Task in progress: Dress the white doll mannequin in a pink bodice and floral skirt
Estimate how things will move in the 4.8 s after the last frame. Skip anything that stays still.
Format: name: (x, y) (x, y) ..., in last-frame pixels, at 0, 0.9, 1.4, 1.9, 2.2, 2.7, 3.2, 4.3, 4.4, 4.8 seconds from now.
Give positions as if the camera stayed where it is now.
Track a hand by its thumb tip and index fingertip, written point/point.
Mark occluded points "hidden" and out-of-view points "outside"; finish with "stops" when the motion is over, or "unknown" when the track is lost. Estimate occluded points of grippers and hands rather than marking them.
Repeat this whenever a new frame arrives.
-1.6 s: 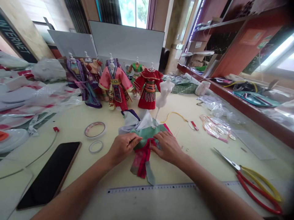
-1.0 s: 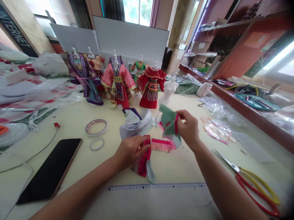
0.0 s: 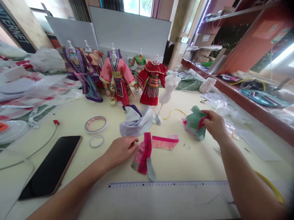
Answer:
green floral bodice with pink trim: (195, 123) (183, 128) stops
magenta fabric strip: (145, 154) (138, 158) (138, 142) (150, 139) (151, 140) (147, 151) (156, 143) (149, 159) (149, 159) (146, 147)
pink patterned fabric piece with grey end: (138, 158) (138, 149) (135, 156) (137, 150) (137, 150) (138, 163) (137, 154) (128, 167) (127, 165) (128, 159)
left hand: (137, 144)/(138, 144) (140, 145)/(144, 137) (139, 140)/(141, 130) (138, 147)/(145, 128) (138, 148)/(145, 128) (149, 156)/(152, 136) (141, 148)/(146, 132) (152, 158)/(154, 150) (149, 155)/(147, 153) (138, 143)/(134, 143)
right hand: (205, 119)/(200, 111) (154, 150)/(146, 142) (152, 146)/(149, 149) (155, 137)/(150, 129) (155, 142)/(154, 131) (154, 145)/(151, 132) (163, 138)/(162, 125) (155, 154)/(149, 137) (155, 157)/(149, 138) (158, 146)/(155, 137)

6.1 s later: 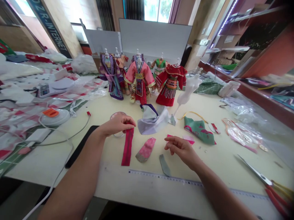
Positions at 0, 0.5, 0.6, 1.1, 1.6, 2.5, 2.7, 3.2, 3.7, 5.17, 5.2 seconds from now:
magenta fabric strip: (128, 147) (132, 137) (128, 143) stops
pink patterned fabric piece with grey end: (146, 150) (146, 150) (146, 150) (146, 150) (146, 150) (146, 150) (146, 150) (146, 150) (146, 150) (149, 143) (149, 143)
small green fabric piece with grey back: (164, 166) (164, 166) (164, 166) (164, 166) (165, 166) (145, 144) (135, 136) (140, 135) (143, 136) hidden hidden
small grey-green fabric scrap: (172, 120) (172, 120) (172, 120) (172, 121) (163, 159) hidden hidden hidden hidden hidden hidden
left hand: (135, 127)/(136, 128) (132, 120)/(135, 116) (133, 119)/(135, 114) (140, 121)/(140, 117) (142, 123)/(143, 120) (139, 120)/(140, 117) (135, 117)/(136, 115) (133, 116)/(135, 115) (140, 132)/(144, 129) (149, 134)/(153, 135) (149, 133)/(154, 134)
right hand: (168, 144)/(164, 141) (169, 146)/(165, 142) (170, 144)/(166, 141) (173, 124)/(171, 123) (170, 171)/(167, 171) (150, 145)/(149, 148) (140, 136)/(138, 138) (147, 134)/(142, 130) (156, 136)/(151, 133) (153, 141)/(156, 146) (153, 140)/(157, 146)

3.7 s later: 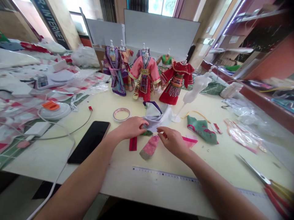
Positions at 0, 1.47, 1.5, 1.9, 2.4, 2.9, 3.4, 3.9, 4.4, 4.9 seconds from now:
pink patterned fabric piece with grey end: (150, 147) (153, 141) (154, 140) (162, 137) (159, 135) (161, 136) (165, 135) (162, 138) (167, 142) (165, 142)
small green fabric piece with grey back: (147, 133) hidden hidden (138, 125) stops
left hand: (145, 129)/(149, 127) (155, 132)/(159, 133) (155, 131)/(159, 132) (162, 143)/(166, 136) (154, 128)/(157, 130) (159, 133)/(166, 130) (163, 136)/(169, 136) (166, 129)/(165, 134) (170, 137)/(169, 136) (167, 134)/(166, 136)
right hand: (160, 134)/(156, 130) (158, 139)/(161, 144) (159, 138)/(162, 144) (164, 132)/(165, 142) (164, 138)/(165, 139) (168, 134)/(166, 130) (169, 134)/(165, 130) (173, 131)/(170, 130) (172, 134)/(171, 137) (171, 135)/(170, 138)

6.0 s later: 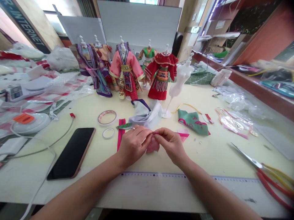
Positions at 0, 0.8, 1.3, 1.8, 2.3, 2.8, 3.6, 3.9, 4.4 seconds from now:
pink patterned fabric piece with grey end: (153, 144) (153, 143) (150, 139) (134, 140) (125, 142) stops
pink fabric band with magenta trim: (183, 136) (183, 136) (183, 136) (183, 136) (183, 136) (173, 138) (159, 158) (153, 154) (115, 116)
left hand: (150, 134)/(152, 133) (151, 128)/(153, 133) (149, 131)/(149, 133) (138, 128)/(136, 132) (126, 129)/(128, 132) (124, 126)/(122, 117) (163, 154)/(162, 148) (142, 140)/(140, 142) (115, 110)/(112, 101)
right hand: (155, 135)/(153, 136) (156, 134)/(154, 136) (153, 136)/(151, 135) (153, 136)/(152, 133) (161, 128)/(161, 127) (180, 134)/(177, 131) (160, 152)/(156, 156) (156, 153)/(152, 149) (156, 149)/(152, 146)

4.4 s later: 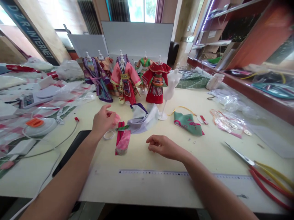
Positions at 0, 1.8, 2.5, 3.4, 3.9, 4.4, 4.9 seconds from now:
green floral and purple skirt with pale lining: (143, 118) (154, 132) (155, 144) (156, 145) (156, 145) (149, 151) (150, 150)
right hand: (150, 147)/(147, 145) (172, 149)/(156, 127) (163, 131)/(163, 126) (160, 131)/(158, 124) (159, 132)/(157, 125) (175, 130)/(170, 126) (197, 143)/(191, 141)

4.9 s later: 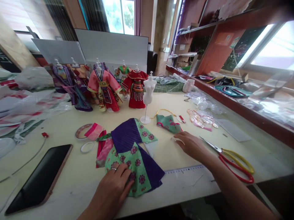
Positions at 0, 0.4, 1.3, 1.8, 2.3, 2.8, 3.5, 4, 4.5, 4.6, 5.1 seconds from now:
green floral and purple skirt with pale lining: (134, 155) (134, 155) (134, 155) (134, 155) (134, 155) (134, 155) (136, 156) (151, 159) (155, 186) (150, 180) (147, 173)
left hand: (129, 179)/(132, 176) (129, 176)/(131, 173) (129, 176)/(131, 173) (129, 176)/(131, 173) (129, 176)/(131, 172) (128, 174)/(130, 175) (111, 155)/(114, 149) (130, 186)/(136, 186) (125, 140)/(121, 153) (127, 139)/(125, 143) (125, 144)/(126, 147)
right hand: (177, 141)/(172, 140) (179, 139)/(177, 141) (192, 129)/(189, 131) (195, 125)/(193, 128) (199, 126)/(195, 130) (162, 139)/(160, 136) (171, 130)/(171, 136) (170, 144)/(171, 144) (170, 123)/(169, 123) (160, 129)/(160, 129) (161, 132)/(161, 131)

